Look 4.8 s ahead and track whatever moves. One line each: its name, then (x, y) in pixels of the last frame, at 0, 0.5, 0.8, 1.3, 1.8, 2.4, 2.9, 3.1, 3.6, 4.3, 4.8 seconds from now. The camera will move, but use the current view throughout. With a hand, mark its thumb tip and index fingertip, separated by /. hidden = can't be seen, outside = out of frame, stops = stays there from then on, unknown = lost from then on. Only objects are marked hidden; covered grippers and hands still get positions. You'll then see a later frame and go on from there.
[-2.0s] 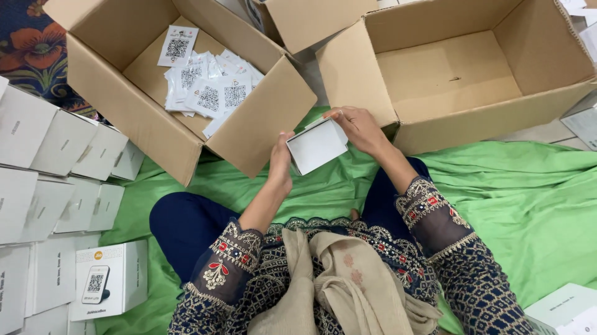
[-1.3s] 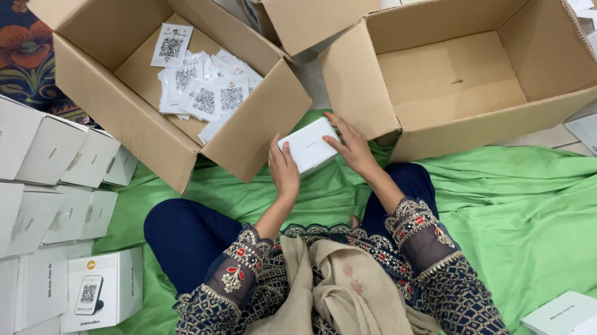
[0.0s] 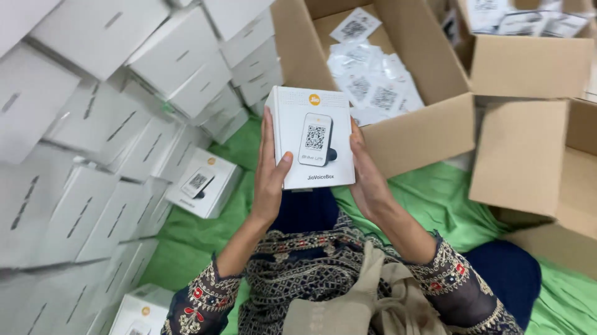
white JioVoiceBox retail box: (312, 138) (208, 183) (207, 171) (199, 193) stops
white JioVoiceBox retail box: outside outside outside outside outside outside outside (566, 266) (467, 239) (452, 252) (443, 248)
left hand: (293, 156)/(270, 113) (178, 186)/(165, 163) (190, 167)/(194, 153) (378, 140)/(388, 131) outside outside outside (486, 268)/(516, 202) (411, 240)/(433, 192) (408, 252)/(410, 194) (400, 251)/(405, 202)
right hand: (356, 138)/(345, 117) (213, 188)/(229, 167) (205, 186)/(235, 165) (387, 151)/(410, 131) outside outside outside (546, 303)/(575, 281) (487, 262)/(494, 256) (493, 242)/(504, 241) (519, 221)/(534, 222)

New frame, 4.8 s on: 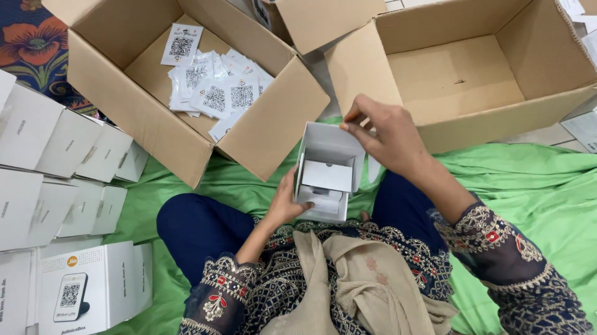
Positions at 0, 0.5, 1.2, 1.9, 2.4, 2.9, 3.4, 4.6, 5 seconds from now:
white JioVoiceBox retail box: (326, 181) (324, 184) (324, 176) (327, 156) stops
empty brown cardboard carton: (462, 76) (462, 76) (462, 76) (462, 76) (485, 64) outside outside hidden hidden
cardboard carton of bagged devices: (315, 19) (315, 19) (315, 19) (315, 19) (315, 19) (315, 19) (315, 19) outside (460, 20)
left hand: (316, 204)/(296, 163) (316, 186)/(296, 158) (312, 180)/(298, 163) (376, 113)/(382, 91) (417, 88)/(417, 91) outside outside (424, 22)/(424, 17) (494, 57)/(499, 42)
right hand: (343, 127)/(352, 120) (343, 113)/(347, 94) (326, 193)/(318, 171) (395, 102)/(420, 84) (420, 118)/(433, 100) (474, 44)/(495, 7) outside (452, 10)/outside (536, 60)/(535, 54)

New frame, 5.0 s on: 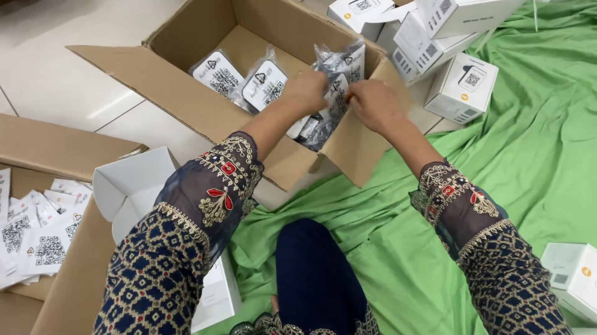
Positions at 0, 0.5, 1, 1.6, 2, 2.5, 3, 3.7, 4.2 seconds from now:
cardboard carton of bagged devices: (271, 79) (289, 90) stops
QR speaker device in plastic bag: (269, 89) (278, 102) (220, 124) (115, 268) (170, 309) (185, 298) (187, 263) (211, 276) (206, 274)
left hand: (318, 102)/(316, 87) (272, 97)/(253, 83) (151, 100)/(170, 85) (79, 274)/(83, 260) (143, 252)/(149, 243) (115, 281)/(117, 264) (154, 251)/(165, 242) (191, 258)/(192, 256) (186, 261)/(178, 243)
right hand: (349, 99)/(346, 93) (288, 140)/(294, 78) (222, 102)/(214, 94) (155, 269)/(174, 223) outside/(86, 292) (167, 266)/(175, 265) (193, 228)/(183, 236) (215, 269)/(219, 242) (223, 292)/(205, 244)

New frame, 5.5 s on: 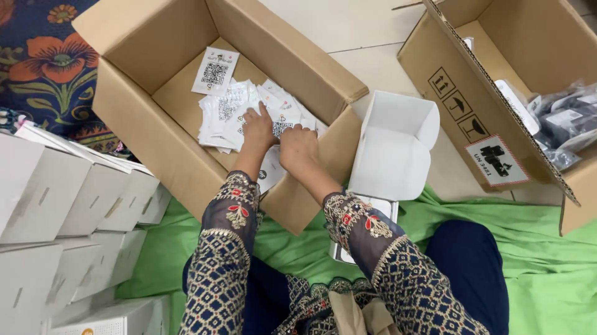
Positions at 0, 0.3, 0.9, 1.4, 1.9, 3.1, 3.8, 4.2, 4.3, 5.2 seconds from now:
white JioVoiceBox retail box: (373, 205) (373, 205) (373, 205) (373, 205) (373, 205) (373, 205) (354, 226) (353, 230) (353, 229) (360, 234)
QR code card in clear sleeve: (283, 125) (287, 120) (340, 145) (370, 201) (367, 200) (367, 207) (368, 201) (375, 207) (375, 208) (379, 215)
left hand: (279, 139)/(259, 101) (281, 121)/(279, 108) (320, 142)/(320, 132) (356, 195)/(362, 192) (347, 195)/(355, 190) (350, 197)/(352, 192) (349, 190)/(354, 185) (356, 196)/(357, 194) (357, 197)/(357, 195) (354, 202)/(358, 199)
right hand: (289, 148)/(292, 140) (289, 141)/(290, 123) (348, 151)/(355, 139) (385, 208)/(384, 203) (380, 209)/(384, 207) (386, 216)/(384, 212) (384, 212)/(386, 212) (378, 212)/(382, 212) (379, 213)/(383, 212) (388, 221)/(390, 216)

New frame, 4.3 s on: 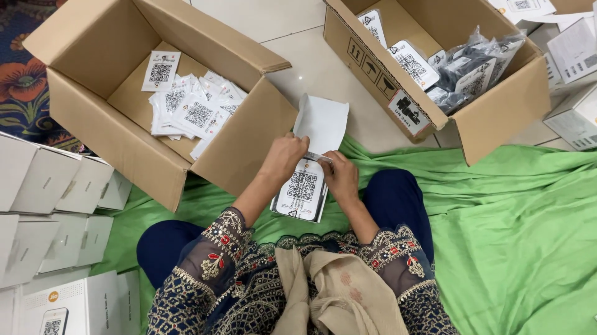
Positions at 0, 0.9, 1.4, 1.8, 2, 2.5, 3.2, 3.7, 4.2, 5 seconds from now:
white JioVoiceBox retail box: (302, 181) (308, 183) (309, 180) (311, 179) (303, 167) (310, 172) (312, 179) (314, 182) (315, 180) (312, 173)
QR speaker device in plastic bag: (300, 187) (300, 187) (300, 187) (310, 188) (304, 175) (308, 193) hidden hidden hidden (309, 194)
left hand: (299, 150)/(299, 148) (303, 159)/(306, 156) (300, 138)/(291, 132) (290, 133)/(301, 133) (272, 135)/(279, 124) (279, 155)/(284, 143) (286, 155)/(290, 148) (287, 153)/(292, 150) (281, 157)/(288, 147) (285, 135)/(298, 136)
right hand: (319, 160)/(323, 159) (328, 166)/(327, 160) (354, 144)/(357, 146) (361, 147)/(344, 136) (331, 130)/(330, 112) (331, 148)/(322, 136) (331, 153)/(323, 146) (332, 151)/(325, 146) (344, 145)/(331, 145) (330, 122)/(312, 131)

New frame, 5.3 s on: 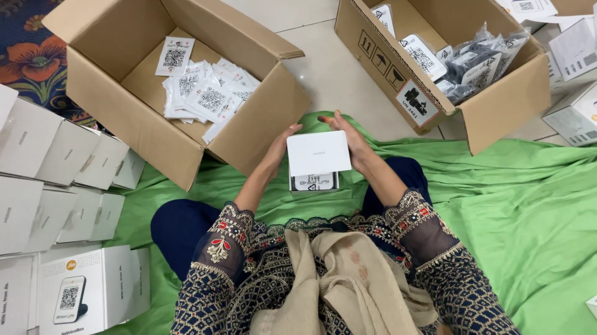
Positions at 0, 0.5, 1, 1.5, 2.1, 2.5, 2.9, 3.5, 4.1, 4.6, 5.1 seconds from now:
white JioVoiceBox retail box: (317, 161) (314, 162) (316, 163) (317, 164) (315, 174) (313, 176) (314, 175) (316, 172) (321, 174) (317, 173) (322, 152)
left hand: (292, 128)/(302, 126) (291, 128)/(301, 127) (290, 134)/(301, 129) (290, 133)/(302, 131) (295, 148)/(301, 139) (294, 154)/(304, 136) (295, 146)/(303, 135) (305, 179)/(289, 169) (309, 185)/(288, 188) (308, 191)/(290, 179) (302, 141)/(297, 164)
right hand: (337, 111)/(319, 119) (333, 113)/(314, 121) (327, 124)/(316, 123) (329, 127)/(318, 120) (313, 166)/(331, 135) (312, 168)/(329, 137) (313, 160)/(329, 135) (329, 163)/(339, 147) (333, 158)/(338, 158) (328, 167)/(336, 169) (341, 126)/(341, 136)

